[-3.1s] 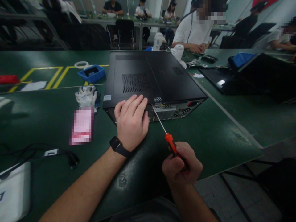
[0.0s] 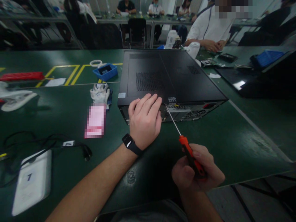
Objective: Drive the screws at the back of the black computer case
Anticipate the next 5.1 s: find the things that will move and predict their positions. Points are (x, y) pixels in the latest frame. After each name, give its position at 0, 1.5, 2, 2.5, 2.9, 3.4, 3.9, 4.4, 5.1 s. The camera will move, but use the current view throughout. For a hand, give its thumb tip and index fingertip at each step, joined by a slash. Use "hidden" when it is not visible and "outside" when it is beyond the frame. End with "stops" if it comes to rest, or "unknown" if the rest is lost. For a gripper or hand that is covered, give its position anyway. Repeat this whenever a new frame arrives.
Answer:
left hand: (159, 112)/(163, 98) (158, 111)/(162, 98) (159, 110)/(162, 98) (159, 111)/(162, 98) (159, 111)/(163, 98) (159, 112)/(163, 98) (123, 119)/(101, 97) (116, 121)/(98, 106) (130, 122)/(125, 101)

